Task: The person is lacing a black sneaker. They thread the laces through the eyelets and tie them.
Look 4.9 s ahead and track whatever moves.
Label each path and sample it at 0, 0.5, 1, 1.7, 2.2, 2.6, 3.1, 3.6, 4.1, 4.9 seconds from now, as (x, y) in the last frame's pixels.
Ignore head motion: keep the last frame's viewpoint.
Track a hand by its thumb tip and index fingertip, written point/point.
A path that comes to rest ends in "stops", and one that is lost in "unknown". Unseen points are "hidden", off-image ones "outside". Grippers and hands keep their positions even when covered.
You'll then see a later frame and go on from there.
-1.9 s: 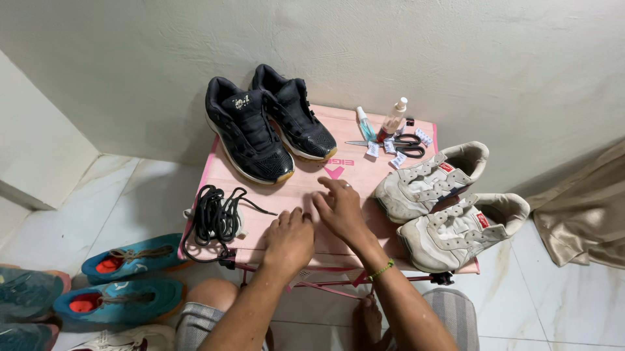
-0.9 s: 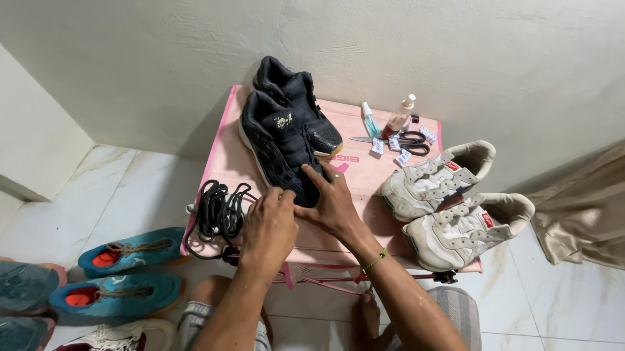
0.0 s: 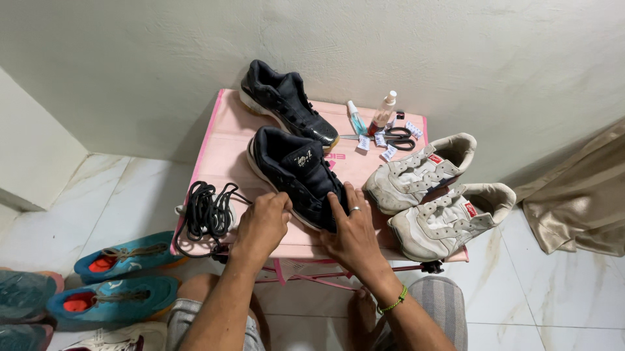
black sneaker with gold tongue logo: (298, 175) (295, 175) (286, 169) (286, 169) (286, 169) (286, 169) (286, 169) (286, 169) (286, 169) (290, 176)
left hand: (289, 216)/(291, 213) (232, 201)/(235, 187) (295, 183)/(301, 175) (322, 198)/(321, 184) (309, 186)/(308, 187) (294, 177)/(293, 169) (316, 192)/(320, 188) (316, 199)/(317, 194) (299, 202)/(300, 204) (300, 204)/(301, 200)
right hand: (323, 233)/(329, 193) (314, 226)/(324, 192) (301, 206)/(301, 187) (319, 197)/(318, 188) (326, 194)/(325, 189) (333, 192)/(331, 188) (320, 198)/(321, 192) (319, 205)/(317, 198) (329, 204)/(328, 200) (322, 216)/(322, 209)

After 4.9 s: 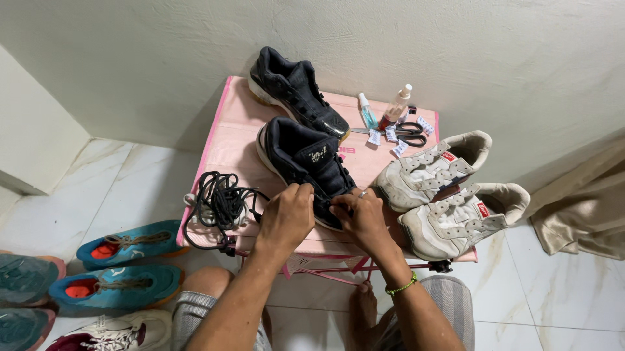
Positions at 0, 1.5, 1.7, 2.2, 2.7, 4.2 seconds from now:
black sneaker with gold tongue logo: (308, 170) (311, 169) (310, 169) (311, 169) (312, 167) (317, 155)
left hand: (310, 198)/(311, 193) (316, 203)/(325, 198) (311, 203)/(326, 197) (316, 203)/(328, 195) (319, 202)/(325, 189) (326, 196)/(320, 193)

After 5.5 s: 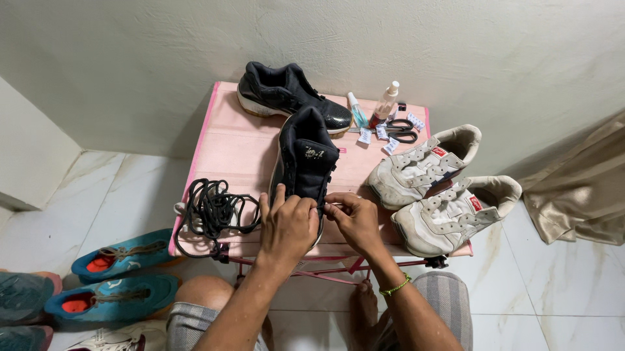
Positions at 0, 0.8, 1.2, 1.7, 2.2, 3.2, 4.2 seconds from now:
right hand: (327, 206)/(325, 198) (325, 208)/(326, 201) (330, 204)/(327, 204) (321, 208)/(321, 197) (320, 205)/(321, 199) (318, 209)/(324, 198) (336, 194)/(336, 198)

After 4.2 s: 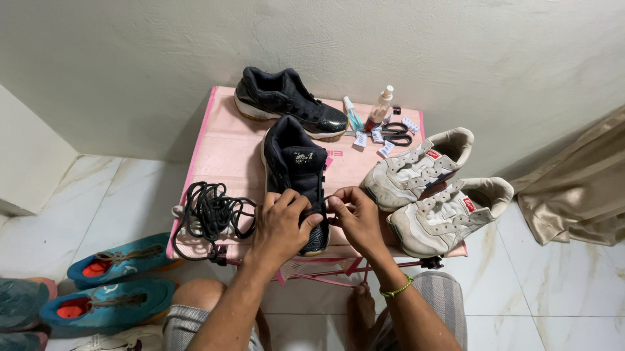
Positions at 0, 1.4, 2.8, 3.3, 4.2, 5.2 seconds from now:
left hand: (321, 217)/(308, 210) (309, 220)/(306, 219) (312, 228)/(307, 226) (313, 226)/(309, 225) (314, 222)/(310, 220) (313, 216)/(312, 220)
right hand: (332, 197)/(333, 200) (322, 212)/(320, 203) (322, 209)/(320, 210) (323, 208)/(320, 210) (323, 209)/(319, 204) (314, 201)/(316, 205)

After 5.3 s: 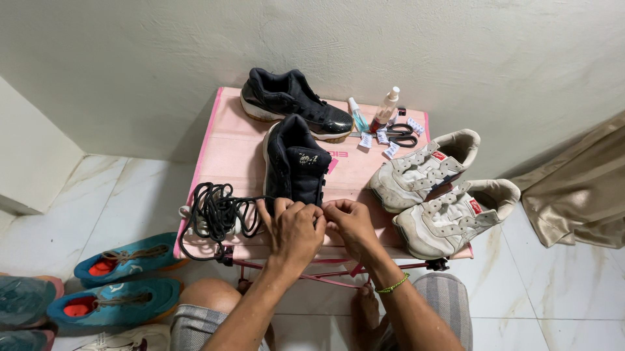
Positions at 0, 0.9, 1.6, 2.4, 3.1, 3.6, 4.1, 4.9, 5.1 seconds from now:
left hand: (321, 217)/(319, 220) (323, 226)/(320, 208) (319, 216)/(317, 197) (327, 227)/(327, 195) (328, 228)/(328, 193) (328, 229)/(328, 194) (327, 231)/(328, 195) (326, 234)/(330, 197) (327, 233)/(330, 192)
right hand: (321, 206)/(322, 208) (339, 191)/(335, 192) (325, 199)/(324, 201) (340, 193)/(337, 196) (338, 195)/(337, 199) (346, 187)/(339, 194) (336, 194)/(335, 199) (340, 193)/(344, 194) (341, 193)/(341, 194)

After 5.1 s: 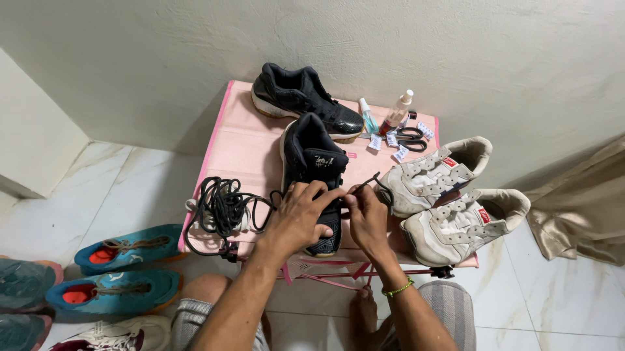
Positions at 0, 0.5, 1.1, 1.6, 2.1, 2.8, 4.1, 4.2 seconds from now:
black sneaker with gold tongue logo: (313, 176) (314, 180) (316, 179) (317, 179) (317, 177) (317, 190) stops
left hand: (335, 234)/(340, 192) (335, 247)/(334, 192) (334, 247)/(334, 191) (339, 225)/(339, 194) (351, 225)/(343, 186) (297, 200)/(280, 214) (300, 181)/(311, 178) (301, 182)/(311, 178)
right hand: (350, 194)/(350, 195) (356, 188)/(354, 191) (355, 192)/(349, 197) (346, 197)/(348, 191) (353, 191)/(355, 189) (339, 204)/(342, 197) stops

